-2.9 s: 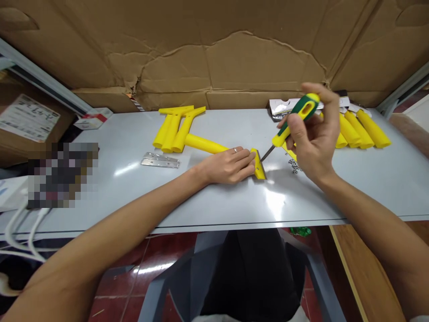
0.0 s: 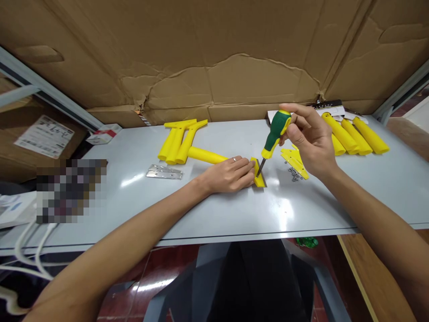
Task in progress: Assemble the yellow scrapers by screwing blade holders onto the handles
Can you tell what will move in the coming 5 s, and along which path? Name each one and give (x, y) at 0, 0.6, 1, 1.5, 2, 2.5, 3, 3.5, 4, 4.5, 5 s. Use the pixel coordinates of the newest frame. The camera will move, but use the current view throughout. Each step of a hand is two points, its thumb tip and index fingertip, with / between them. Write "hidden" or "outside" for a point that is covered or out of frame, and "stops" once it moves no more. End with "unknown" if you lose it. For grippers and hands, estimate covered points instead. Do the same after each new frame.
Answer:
green and yellow screwdriver: (273, 140) (295, 122) (278, 137) (276, 139) (273, 139) (276, 143) (273, 146) (277, 140) (272, 140) (276, 138) (287, 134)
right hand: (286, 130)/(281, 113) (300, 120)/(318, 87) (286, 130)/(290, 100) (284, 133)/(285, 100) (280, 138)/(282, 103) (268, 149)/(282, 105) (289, 138)/(279, 105) (278, 145)/(278, 104) (267, 145)/(278, 103) (272, 139)/(282, 104) (282, 131)/(296, 101)

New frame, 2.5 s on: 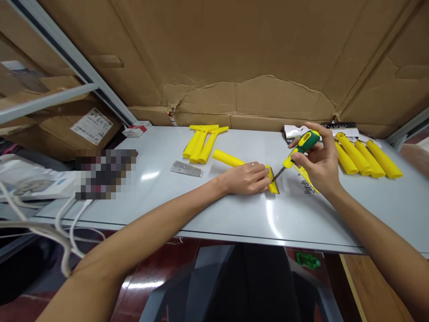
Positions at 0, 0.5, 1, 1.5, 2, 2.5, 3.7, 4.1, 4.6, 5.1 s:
green and yellow screwdriver: (296, 155) (294, 157) (297, 152) (293, 152) (296, 151) (306, 149) (296, 156) stops
right hand: (288, 159)/(305, 123) (309, 152)/(302, 123) (298, 156)/(301, 122) (287, 156)/(301, 121) (293, 151)/(305, 123) (302, 145)/(317, 121) (296, 145)/(306, 126) (297, 148)/(308, 127) (296, 150)/(305, 127) (293, 153)/(304, 127)

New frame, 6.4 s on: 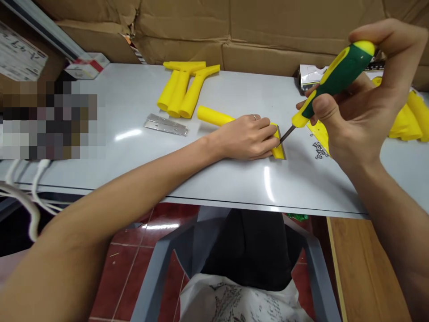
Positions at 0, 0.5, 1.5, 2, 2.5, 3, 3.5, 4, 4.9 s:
green and yellow screwdriver: (321, 95) (307, 86) hidden (412, 47) (354, 110) (347, 115) (358, 106) stops
left hand: (275, 151)/(269, 142) (272, 143)/(269, 141) (273, 142)/(268, 144) (269, 138)/(278, 137) (270, 132)/(270, 137) (272, 132)/(267, 139) (270, 129)/(267, 139) (278, 146)/(275, 147) (281, 158)/(273, 154)
right hand: (309, 102)/(342, 33) (309, 99)/(350, 46) (306, 107)/(348, 37) (386, 56)/(422, 15) (341, 113)/(338, 94) (336, 115)/(337, 98) (312, 144)/(315, 142) (311, 144)/(313, 146) (279, 133)/(284, 134)

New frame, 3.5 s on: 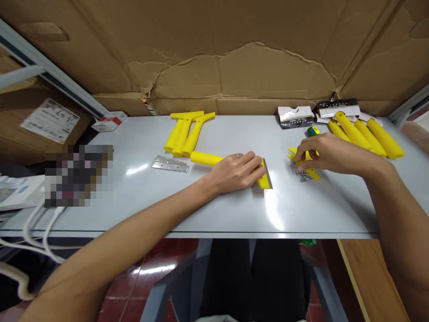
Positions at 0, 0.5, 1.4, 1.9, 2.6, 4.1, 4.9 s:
yellow scraper with blade: (231, 165) (237, 166) (233, 167) (237, 167) (235, 168) (229, 168) (233, 181)
left hand: (257, 162)/(256, 170) (265, 176)/(263, 177) (268, 187)/(262, 183) (267, 186)/(265, 183) (269, 184)/(266, 179) (258, 165)/(254, 153) (264, 169)/(257, 161)
right hand: (297, 169)/(299, 167) (296, 169)/(299, 171) (263, 166)/(269, 166) (262, 165)/(269, 166) (262, 164)/(269, 165) (295, 157)/(295, 161) (266, 167)/(262, 170)

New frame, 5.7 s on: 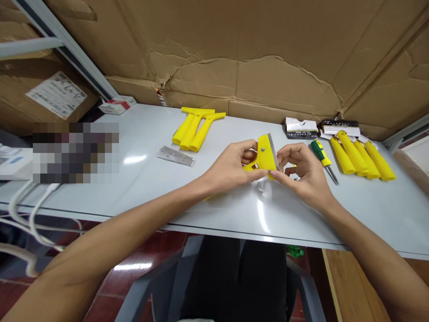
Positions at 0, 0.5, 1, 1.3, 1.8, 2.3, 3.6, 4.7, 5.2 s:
left hand: (273, 175)/(269, 158) (271, 175)/(266, 162) (267, 173)/(263, 168) (271, 173)/(272, 160) (67, 189)/(39, 184) (68, 185)/(66, 172) (76, 185)/(56, 176) (92, 171)/(69, 157) unknown
right hand: (267, 177)/(279, 158) (268, 180)/(272, 164) (271, 174)/(272, 171) (273, 171)/(279, 177) (275, 173)/(268, 170) (278, 171)/(266, 168) stops

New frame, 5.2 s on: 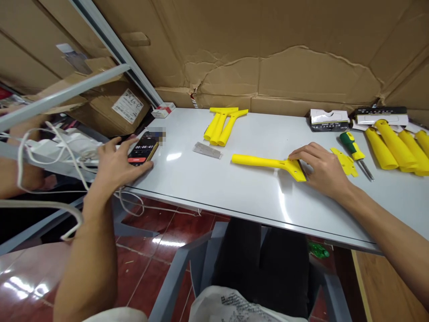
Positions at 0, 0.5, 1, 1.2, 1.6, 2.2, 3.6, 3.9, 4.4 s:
yellow scraper with blade: (270, 164) (266, 164) (268, 164) (269, 165) (268, 164) (268, 164) (268, 163) (264, 163) (276, 149)
right hand: (302, 164)/(290, 162) (299, 165)/(289, 164) (298, 166)/(288, 163) (300, 166)/(288, 163) (299, 166)/(288, 163) (301, 166)/(288, 164) (299, 164)/(288, 163) (300, 166)/(287, 162) (302, 150)/(306, 152)

